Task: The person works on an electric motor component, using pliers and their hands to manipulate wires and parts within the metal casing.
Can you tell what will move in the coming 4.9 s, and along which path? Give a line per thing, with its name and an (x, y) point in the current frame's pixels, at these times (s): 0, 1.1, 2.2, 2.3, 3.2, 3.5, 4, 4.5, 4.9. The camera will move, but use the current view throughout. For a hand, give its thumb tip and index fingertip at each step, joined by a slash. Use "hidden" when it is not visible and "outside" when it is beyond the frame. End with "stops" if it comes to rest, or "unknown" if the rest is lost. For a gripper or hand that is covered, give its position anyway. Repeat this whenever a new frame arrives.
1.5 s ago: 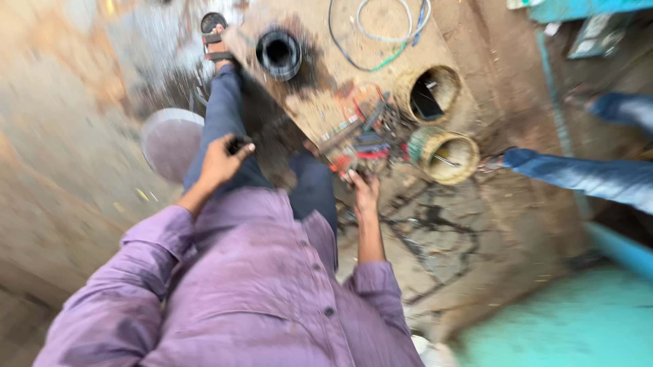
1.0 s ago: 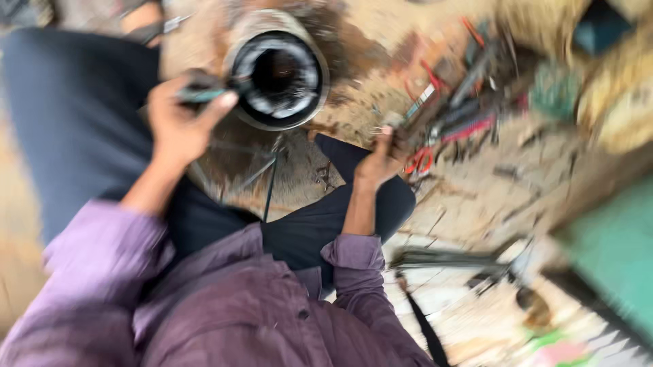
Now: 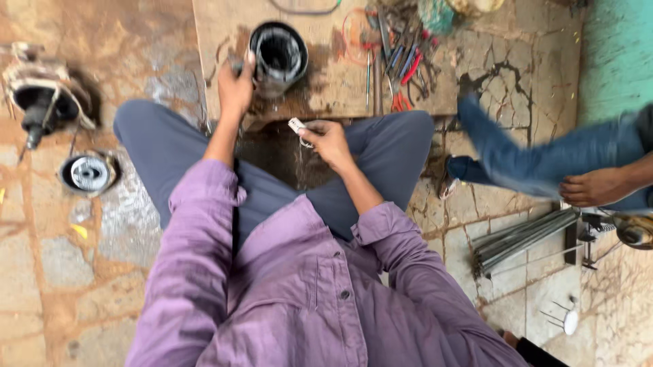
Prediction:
razor blade with string loop: (297, 126) (270, 64) (270, 66) (269, 63) (268, 64) (268, 67) (344, 57) (345, 77) (346, 89)
black cable with teal end: (240, 66) (249, 71) (250, 73) (250, 72) (252, 74) (253, 74) (249, 78) (249, 74) (243, 66)
left hand: (251, 57)/(251, 66) (248, 68)/(252, 83) (248, 70)/(255, 80) (249, 71)/(255, 83) (250, 74)/(255, 85) (250, 74)/(256, 84) (251, 76)/(255, 88) (248, 70)/(252, 83) (248, 68)/(251, 79)
right hand: (302, 130)/(304, 125) (271, 69)/(276, 71) (272, 71)/(274, 71) (271, 71)/(273, 70) (270, 71)/(273, 73) (271, 73)/(274, 74) (344, 68)/(345, 66) (353, 61)/(360, 60) (271, 66)/(257, 54)

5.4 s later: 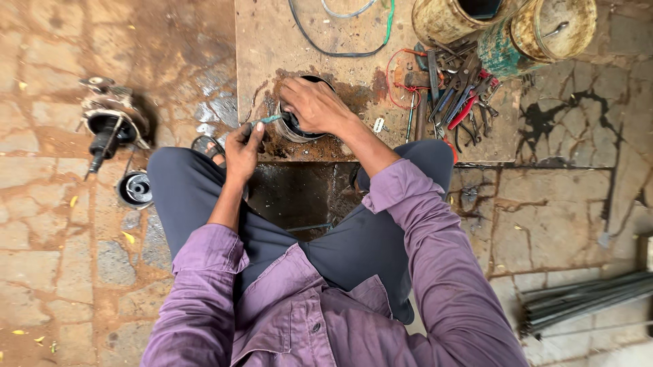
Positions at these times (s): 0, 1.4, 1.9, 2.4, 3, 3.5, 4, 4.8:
cylindrical metal motor casing: (301, 112) (291, 123) (299, 120) (292, 107) stops
razor blade with string loop: (379, 124) (379, 124) (374, 124) (369, 124) (371, 102) (281, 121) (431, 77) (505, 114)
red-handled pliers: (463, 105) (463, 105) (463, 105) (463, 105) (463, 105) (463, 105) (463, 105) (437, 99)
black cable with teal end: (265, 120) (290, 138) (313, 143) stops
left hand: (262, 125)/(263, 139) (290, 144)/(286, 130) (305, 155)/(294, 137) (306, 153)/(298, 138) (259, 116)/(248, 112) (236, 120)/(230, 115) (276, 128)/(270, 124) (422, 125)/(419, 118)
right hand: (290, 102)/(292, 97) (304, 121)/(303, 101) (305, 116)/(307, 83) (368, 122)/(376, 119) (369, 109)/(371, 105) (280, 125)/(284, 119) (430, 80)/(432, 80) (508, 111)/(507, 114)

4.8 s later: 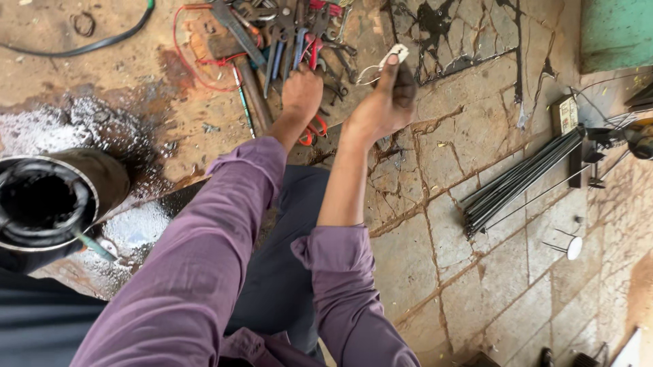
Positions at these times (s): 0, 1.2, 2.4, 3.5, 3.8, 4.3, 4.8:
razor blade with string loop: (395, 56) (115, 206) (52, 202) (24, 222) (23, 224) (12, 235) (12, 238)
red-handled pliers: (312, 43) outside outside outside outside outside outside
left hand: (311, 79)/(305, 70) outside outside outside outside outside outside
right hand: (395, 60)/(396, 59) (149, 129)/(151, 116) (95, 140)/(97, 131) (64, 184)/(73, 175) (64, 186)/(71, 176) (62, 189)/(67, 180) (62, 189)/(71, 183)

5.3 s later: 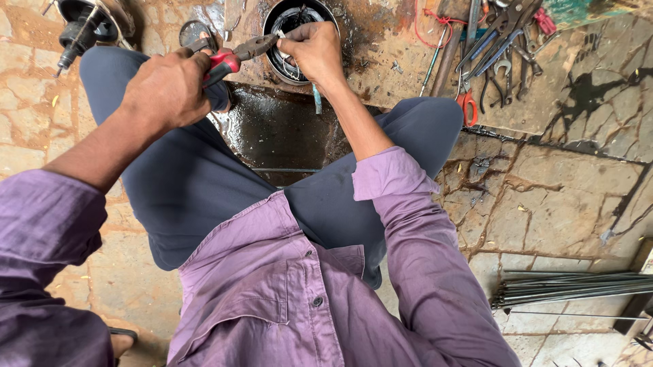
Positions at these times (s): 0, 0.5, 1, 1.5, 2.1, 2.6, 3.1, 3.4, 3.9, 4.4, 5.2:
razor blade with string loop: (281, 35) (279, 37) (278, 42) (279, 42) (280, 40) (331, 14) (330, 5) outside (376, 8) (390, 22) hidden
red-handled pliers: (232, 60) (230, 61) (230, 65) (229, 66) (231, 68) (250, 102) (170, 41) (204, 56) (256, 59) (251, 55) (256, 59)
black cable with teal end: (316, 99) (316, 99) (316, 99) (316, 99) (316, 99) (316, 99) (316, 99) (316, 99) (316, 99) (316, 99) (329, 29)
left hand: (200, 92)/(203, 59) (199, 96)/(200, 64) (203, 99)/(195, 68) (203, 101)/(196, 72) (212, 97)/(204, 80) (247, 154)/(247, 137) (206, 110)/(188, 92) (227, 95)/(225, 62) (261, 98)/(267, 74) (263, 84)/(263, 78) (266, 86)/(264, 79)
right hand: (281, 43)/(285, 42) (280, 46)/(284, 46) (281, 50)/(284, 47) (281, 51)/(282, 47) (284, 49)/(285, 46) (334, 17)/(335, 15) (331, 8)/(333, 7) (354, 3)/(357, 2) (375, 6)/(378, 8) (384, 22)/(393, 15) outside/(322, 4)

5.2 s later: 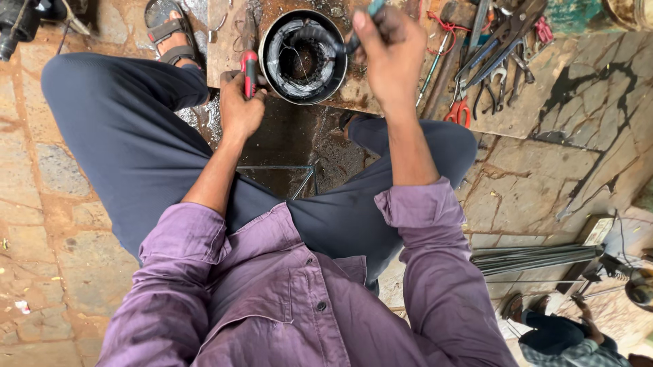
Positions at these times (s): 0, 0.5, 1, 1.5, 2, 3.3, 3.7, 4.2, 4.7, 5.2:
red-handled pliers: (249, 58) (252, 56) (249, 40) (249, 36) (242, 36) stops
black cable with teal end: (349, 43) (344, 21) (339, 26) (337, 25) (323, 44) (350, 87) (346, 78) (345, 56) (342, 36) (336, 42)
left hand: (262, 92)/(260, 84) (263, 91)/(260, 81) (256, 87)/(251, 54) (251, 65)/(242, 37) (315, 69)/(292, 39) (269, 71)/(265, 28) (274, 62)/(262, 27) (275, 65)/(265, 30) (307, 97)/(256, 28) (321, 98)/(273, 22)
right hand: (357, 19)/(355, 27) outside/(357, 10) outside/(359, 4) outside outside/(353, 2) (344, 69)/(340, 21) (324, 78)/(337, 33) (326, 78)/(341, 77) (334, 82)/(352, 50) (336, 80)/(342, 73)

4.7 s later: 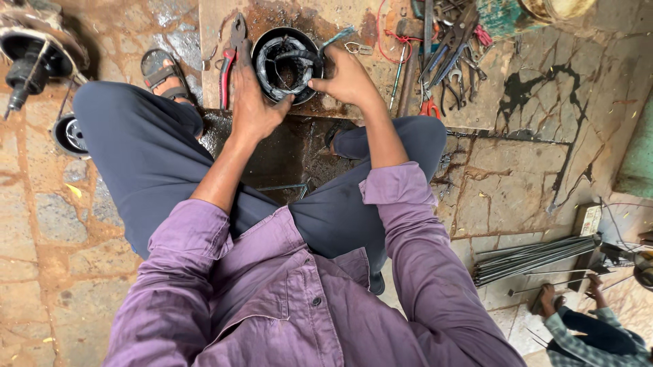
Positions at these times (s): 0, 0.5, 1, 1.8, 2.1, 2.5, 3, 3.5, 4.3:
cylindrical metal motor casing: (287, 66) (288, 71) (290, 76) (283, 77) (286, 80) (305, 78) (301, 64) (305, 55) (305, 55)
red-handled pliers: (232, 56) (232, 56) (232, 56) (232, 56) (232, 56) (232, 56) (234, 48) (224, 51) (204, 49)
black cable with teal end: (316, 58) (315, 62) (314, 63) (312, 72) (318, 67) (306, 35) (313, 23) (329, 117) (346, 107)
left hand: (291, 97)/(243, 42) (303, 95)/(256, 33) (302, 101)/(255, 39) (258, 63)/(252, 29) (262, 52)/(259, 39) (272, 89)/(272, 67) (222, 49)/(251, 44) (236, 81)/(219, 76) (230, 66)/(209, 64)
right hand: (313, 85)/(324, 59) (313, 82)/(319, 77) (313, 84)/(312, 73) (293, 87)/(314, 82) (293, 91)/(301, 81) (319, 65)/(310, 40) (320, 58)/(306, 5) (336, 124)/(316, 114) (384, 54)/(382, 45)

